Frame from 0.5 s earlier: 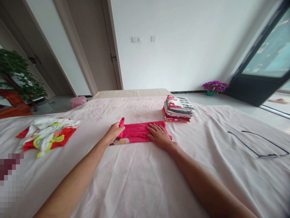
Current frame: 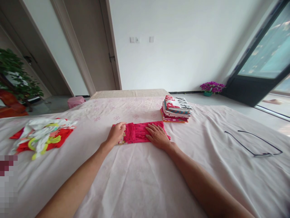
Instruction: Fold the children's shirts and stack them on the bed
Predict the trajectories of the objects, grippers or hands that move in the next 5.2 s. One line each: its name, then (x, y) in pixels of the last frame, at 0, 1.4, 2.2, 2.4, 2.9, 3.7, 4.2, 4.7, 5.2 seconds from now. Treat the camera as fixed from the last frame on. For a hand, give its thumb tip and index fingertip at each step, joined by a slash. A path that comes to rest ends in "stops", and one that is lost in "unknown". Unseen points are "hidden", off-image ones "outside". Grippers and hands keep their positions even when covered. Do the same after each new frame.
pink cartoon-print shirt: (140, 133) (129, 135) (129, 135) (128, 135) (127, 136) (124, 136) (123, 136) (122, 136) (124, 136)
left hand: (126, 125)/(128, 125) (105, 135)/(103, 128) (105, 134)/(103, 133) (105, 129)/(102, 126) (163, 142)/(161, 137) (145, 136)/(147, 135) (143, 138)/(145, 134) (138, 135)/(140, 133) (118, 126)/(120, 125)
right hand: (147, 135)/(146, 128) (160, 128)/(157, 126) (159, 128)/(157, 126) (161, 127)/(158, 124) (157, 123)/(157, 126) (145, 124)/(144, 122) (152, 119)/(149, 117) (145, 131)/(142, 124) (137, 135)/(137, 128)

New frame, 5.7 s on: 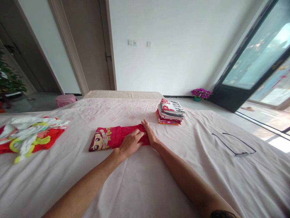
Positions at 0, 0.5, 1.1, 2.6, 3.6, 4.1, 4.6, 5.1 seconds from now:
pink cartoon-print shirt: (120, 136) (118, 136) (116, 136) (133, 136) (137, 133) (133, 135) (130, 136) (133, 135)
left hand: (141, 141)/(146, 137) (136, 138)/(139, 139) (133, 140)/(135, 141) (134, 123)/(132, 117) (140, 136)/(140, 129) (127, 136)/(128, 128) (111, 138)/(113, 131) (111, 139)/(113, 131)
right hand: (147, 124)/(144, 119) (145, 126)/(145, 121) (139, 136)/(139, 126) (139, 136)/(140, 126) (141, 131)/(140, 122) (142, 136)/(141, 128) (132, 131)/(132, 124) (141, 130)/(145, 125)

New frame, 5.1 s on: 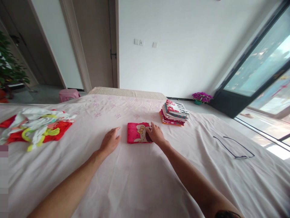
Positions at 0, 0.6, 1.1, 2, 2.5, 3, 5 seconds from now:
pink cartoon-print shirt: (139, 133) (139, 133) (139, 132) (175, 103) (177, 103) (177, 106) (178, 107)
left hand: (119, 135)/(120, 128) (118, 136)/(120, 128) (119, 136)/(121, 129) (121, 135)/(121, 128) (121, 135)/(121, 128) (121, 135)/(122, 128) (51, 128)/(49, 124)
right hand: (147, 129)/(151, 124) (142, 131)/(146, 131) (143, 129)/(144, 129) (181, 101)/(181, 101) (183, 101)/(184, 101) (186, 102)/(187, 101) (149, 131)/(147, 127)

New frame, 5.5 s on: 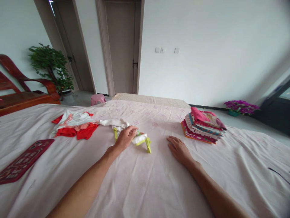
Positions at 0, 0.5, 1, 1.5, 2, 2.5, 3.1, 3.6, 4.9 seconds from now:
white tank top with lime trim: (128, 131) (131, 133) (132, 134) (131, 133) (131, 133) (131, 133) (131, 132) (131, 132) (153, 140)
left hand: (134, 129)/(136, 129) (121, 133)/(121, 129) (119, 133)/(120, 130) (119, 133)/(120, 131) (119, 133)/(120, 131) (119, 133)/(120, 130) (118, 133)/(119, 130) (118, 132)/(119, 130) (137, 134)/(138, 134)
right hand: (170, 144)/(167, 139) (170, 144)/(167, 139) (171, 145)/(168, 140) (172, 146)/(168, 140) (172, 146)/(168, 141) (172, 146)/(168, 141) (172, 146)/(168, 141) (172, 146)/(167, 140) (177, 127)/(176, 130)

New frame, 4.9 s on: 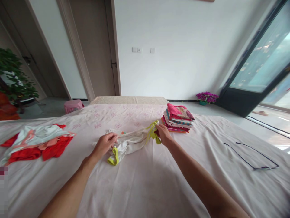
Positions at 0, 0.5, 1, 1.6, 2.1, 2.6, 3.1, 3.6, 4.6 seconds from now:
white tank top with lime trim: (131, 142) (129, 141) (124, 130) (131, 128) (130, 137) (131, 138) (127, 138) stops
left hand: (116, 138)/(118, 138) (107, 130)/(108, 129) (96, 103)/(96, 107) (103, 137)/(102, 138) (100, 157)/(94, 161) (131, 134)/(128, 129) (111, 134)/(108, 129) (117, 144)/(115, 136) (99, 143)/(96, 145)
right hand: (154, 124)/(155, 127) (152, 128)/(154, 131) (155, 106)/(158, 108) (161, 132)/(161, 135) (175, 144)/(168, 145) (140, 136)/(139, 128) (143, 135)/(143, 128) stops

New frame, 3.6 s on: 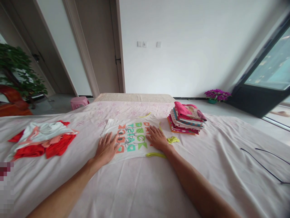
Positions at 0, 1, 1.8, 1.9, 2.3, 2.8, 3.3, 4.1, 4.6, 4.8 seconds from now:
left hand: (119, 145)/(118, 135) (101, 143)/(99, 145) (98, 144)/(97, 145) (103, 142)/(102, 140) (138, 127)/(135, 121) (114, 122)/(110, 118) (128, 124)/(125, 120) (129, 139)/(128, 131) (111, 143)/(110, 134) (111, 143)/(110, 134)
right hand: (148, 136)/(148, 128) (147, 136)/(148, 128) (147, 136)/(148, 128) (147, 136)/(148, 128) (147, 136)/(148, 128) (147, 136)/(148, 128) (147, 136)/(149, 128) (148, 138)/(149, 129) (160, 139)/(160, 131) (173, 144)/(173, 136)

